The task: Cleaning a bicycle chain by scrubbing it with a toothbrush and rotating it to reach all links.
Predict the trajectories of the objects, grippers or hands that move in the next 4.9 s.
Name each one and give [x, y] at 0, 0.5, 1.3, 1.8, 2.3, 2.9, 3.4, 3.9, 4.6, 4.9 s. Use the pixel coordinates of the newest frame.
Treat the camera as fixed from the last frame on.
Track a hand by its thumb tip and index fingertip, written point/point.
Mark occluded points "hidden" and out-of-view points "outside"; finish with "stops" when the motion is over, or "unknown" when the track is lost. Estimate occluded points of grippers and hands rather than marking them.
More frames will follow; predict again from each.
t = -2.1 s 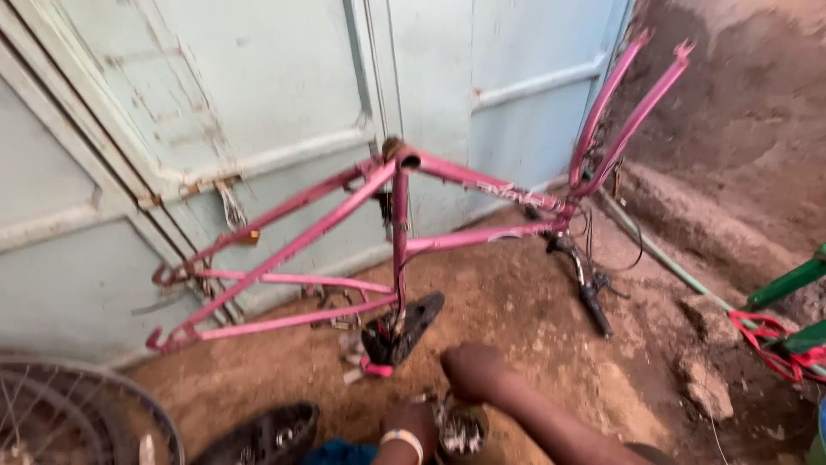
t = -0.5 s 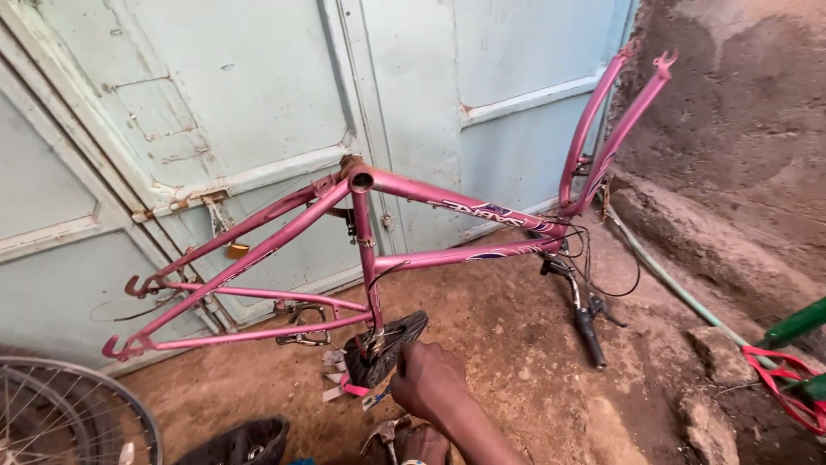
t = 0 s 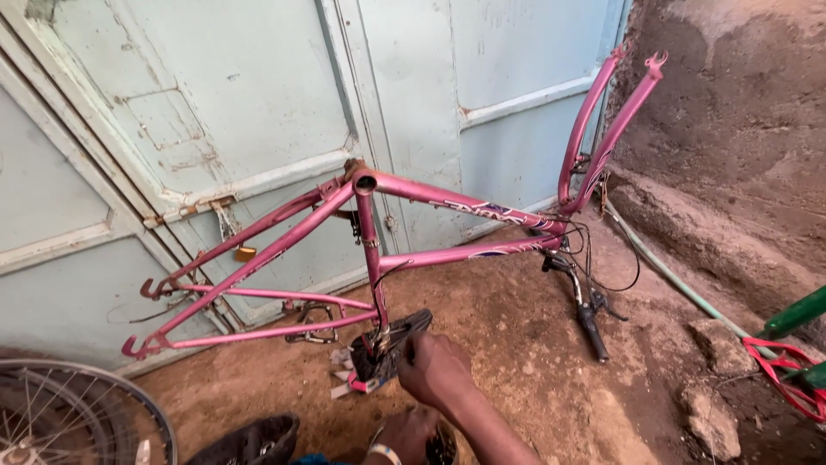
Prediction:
dark bicycle chain: [441, 446] [388, 382] [395, 377] [410, 359] [385, 376] [381, 337] [416, 329] [415, 364] [387, 366] [385, 355]
blue and white toothbrush: [391, 335] [400, 289] [414, 293] [458, 265] [416, 334] [394, 241] [456, 233] [424, 299] [395, 369] [401, 299]
left hand: [418, 434]/[432, 420] [365, 348]/[362, 348] [386, 344]/[394, 351] [392, 351]/[397, 352] [365, 317]/[371, 322] [388, 347]/[402, 340] [440, 404]/[438, 394] [420, 363]/[421, 359] [360, 314]/[366, 316] [356, 310]/[363, 309]
right hand: [410, 361]/[409, 370] [416, 323]/[412, 315] [390, 325]/[395, 325] [432, 308]/[434, 317] [402, 374]/[408, 364] [368, 286]/[373, 284] [405, 271]/[403, 280] [392, 319]/[399, 319] [412, 391]/[409, 381] [393, 356]/[402, 343]

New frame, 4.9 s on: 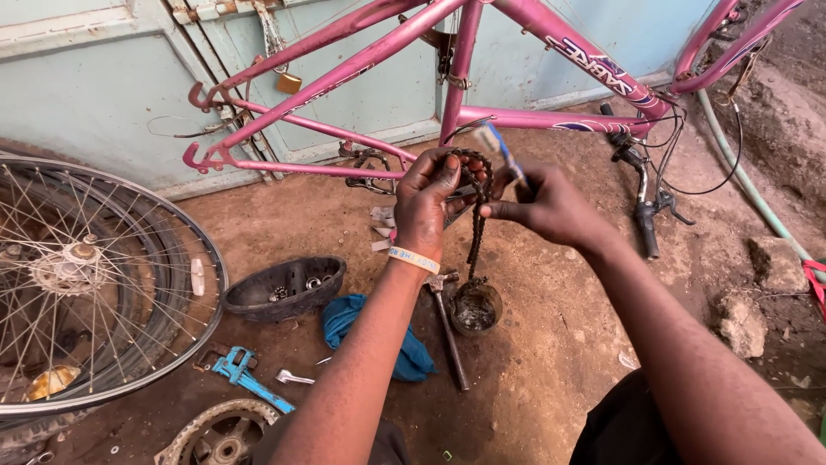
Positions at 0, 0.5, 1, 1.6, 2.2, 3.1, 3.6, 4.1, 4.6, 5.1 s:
dark bicycle chain: [479, 213] [502, 199] [524, 179] [517, 235] [495, 239] [516, 238] [511, 234] [510, 233] [480, 281] [460, 256]
blue and white toothbrush: [503, 155] [554, 115] [595, 114] [499, 143] [504, 164] [518, 127] [529, 136] [546, 157] [500, 226] [469, 272]
left hand: [455, 158]/[460, 159] [489, 192]/[485, 179] [496, 258]/[490, 246] [507, 254]/[517, 237] [489, 193]/[500, 188] [475, 221]/[474, 214] [502, 252]/[496, 261] [484, 245]/[486, 273] [476, 208]/[483, 234] [454, 178]/[461, 207]
right hand: [482, 217]/[492, 205] [516, 137]/[516, 143] [553, 127]/[551, 137] [512, 166]/[521, 171] [518, 195]/[531, 216] [509, 176]/[514, 188] [507, 165]/[508, 182] [522, 191]/[522, 201] [479, 252]/[485, 266] [476, 293]/[485, 286]

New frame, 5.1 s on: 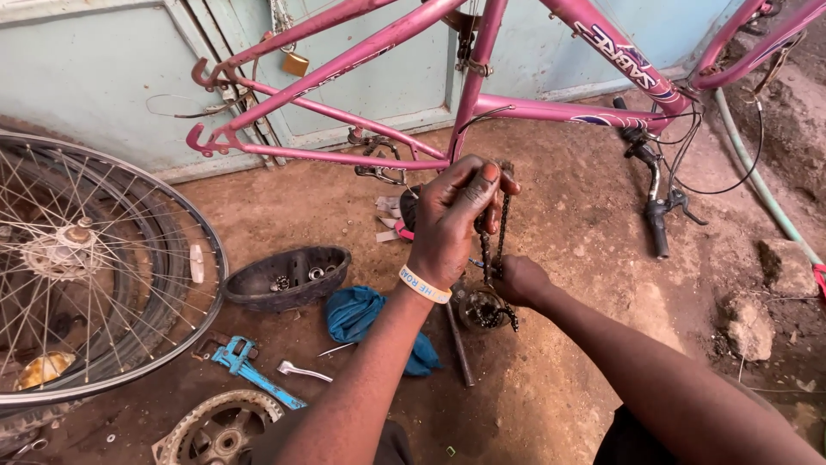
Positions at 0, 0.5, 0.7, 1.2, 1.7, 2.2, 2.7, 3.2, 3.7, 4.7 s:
dark bicycle chain: [493, 252] [492, 258] [499, 253] [495, 279] [489, 309] [486, 308] [473, 302] [460, 270] [478, 272] [496, 283]
blue and white toothbrush: [480, 265] [462, 166] [479, 165] [480, 286] [479, 285] [477, 284] [476, 283] [494, 304] hidden hidden
left hand: [492, 168]/[496, 199] [486, 171]/[487, 208] [488, 172]/[486, 209] [512, 220]/[508, 247] [509, 246]/[507, 274] [496, 263]/[490, 275] [430, 262]/[427, 267] [451, 227]/[459, 225] [491, 216]/[496, 211] [485, 237]/[484, 215]
right hand: [488, 287]/[496, 279] [496, 227]/[500, 232] [504, 220]/[506, 226] [494, 300]/[495, 293] [498, 291]/[503, 282] [504, 281]/[510, 275] [500, 279]/[508, 274] [512, 289]/[512, 278] [519, 303]/[516, 300] [514, 321]/[512, 314]

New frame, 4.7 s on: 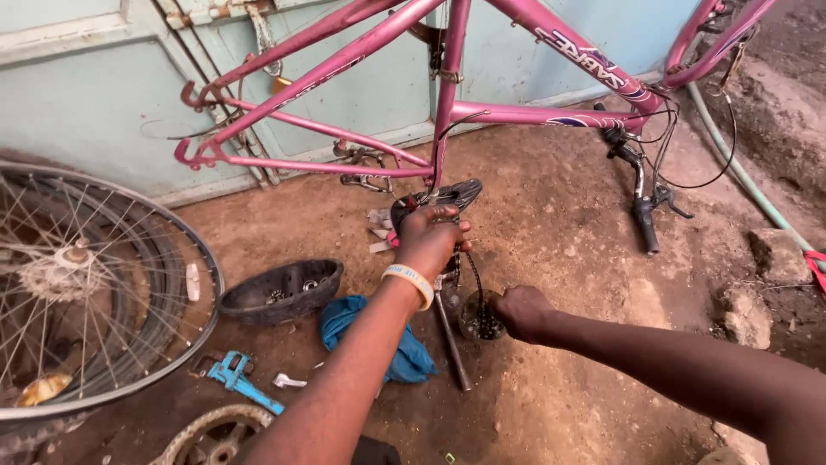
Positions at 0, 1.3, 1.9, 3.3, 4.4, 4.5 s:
dark bicycle chain: [475, 278] [514, 266] outside outside outside outside
small round cleaning cup: [483, 316] [504, 313] outside outside outside outside
left hand: [461, 233]/[460, 213] [515, 327]/[516, 315] outside outside outside outside
right hand: [504, 321]/[502, 316] [555, 339]/[543, 350] outside outside outside outside

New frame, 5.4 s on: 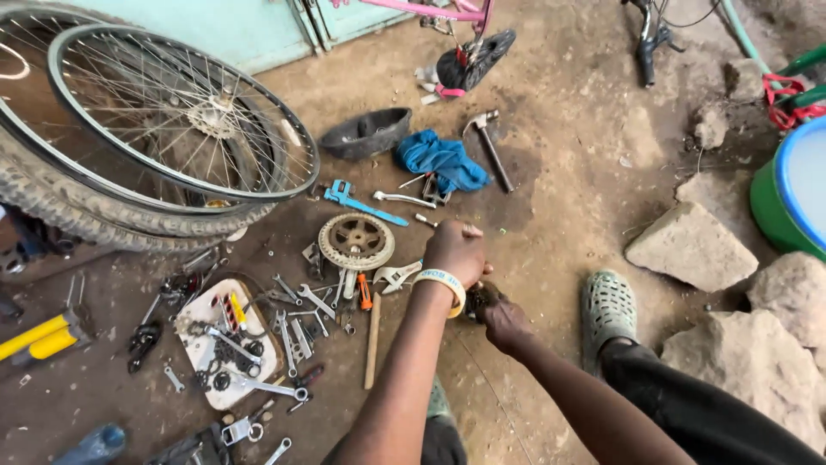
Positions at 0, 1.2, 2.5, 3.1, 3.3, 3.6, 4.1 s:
dark bicycle chain: [475, 300] [515, 262] [506, 282] [519, 237] [518, 240] [530, 258] [573, 252]
blue and white toothbrush: hidden [548, 228] [540, 238] [629, 233] [613, 233] [612, 225] [698, 255]
left hand: [481, 246]/[489, 251] [523, 267]/[528, 245] [502, 312]/[523, 277] [484, 227]/[487, 208] [491, 219]/[491, 200] [513, 226]/[522, 219] [581, 226]/[590, 222]
right hand: [492, 323]/[483, 319] [590, 243]/[592, 235] [562, 245]/[555, 241] [536, 241]/[543, 245] [538, 239]/[544, 245] [544, 226]/[545, 232] [602, 213]/[605, 213]

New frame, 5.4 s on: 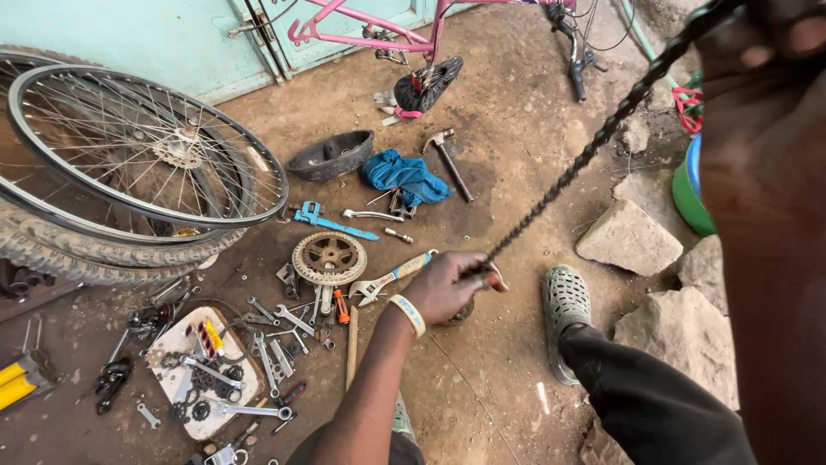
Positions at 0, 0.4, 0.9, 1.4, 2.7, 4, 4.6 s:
dark bicycle chain: [574, 168] [502, 234] [474, 269] [469, 265] [423, 249] [479, 272] [468, 258]
blue and white toothbrush: hidden [693, 194] [563, 234] [512, 234] hidden [473, 244] [482, 249]
left hand: [496, 278]/[500, 285] [453, 278]/[468, 278] [459, 237]/[473, 234] [460, 200]/[493, 219] [406, 216]/[419, 207] [459, 227]/[468, 215] [444, 215]/[461, 213]
right hand: [823, 10]/outside [575, 122]/[566, 139] [493, 210]/[492, 218] [476, 232]/[480, 239] [461, 305]/[456, 300] [497, 268]/[492, 270] [506, 272]/[502, 278]

